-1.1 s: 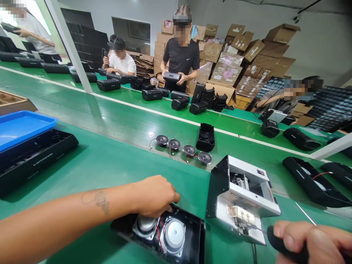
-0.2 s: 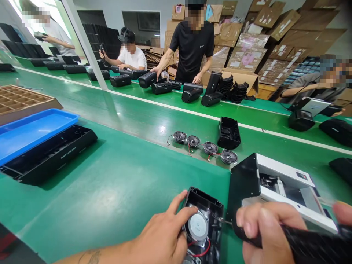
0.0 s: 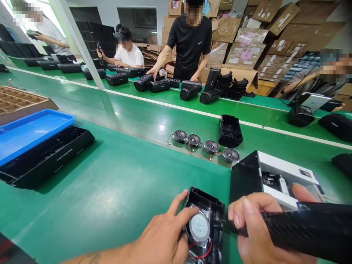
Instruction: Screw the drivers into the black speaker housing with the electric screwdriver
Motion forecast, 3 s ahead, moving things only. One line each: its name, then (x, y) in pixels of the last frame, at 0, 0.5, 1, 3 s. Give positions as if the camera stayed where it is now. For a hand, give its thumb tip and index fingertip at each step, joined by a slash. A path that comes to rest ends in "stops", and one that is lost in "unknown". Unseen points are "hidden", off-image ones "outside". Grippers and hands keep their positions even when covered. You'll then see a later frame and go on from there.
black speaker housing with drivers: (201, 233) (202, 235) (201, 236) (208, 231)
black electric screwdriver: (303, 229) (298, 225) (299, 212) (299, 204)
left hand: (178, 243)/(197, 212) (178, 243)/(198, 214) (185, 249)/(199, 213) (207, 244)/(198, 218)
right hand: (243, 198)/(306, 182) (235, 195)/(272, 190) (231, 195)/(256, 182) outside/(281, 169)

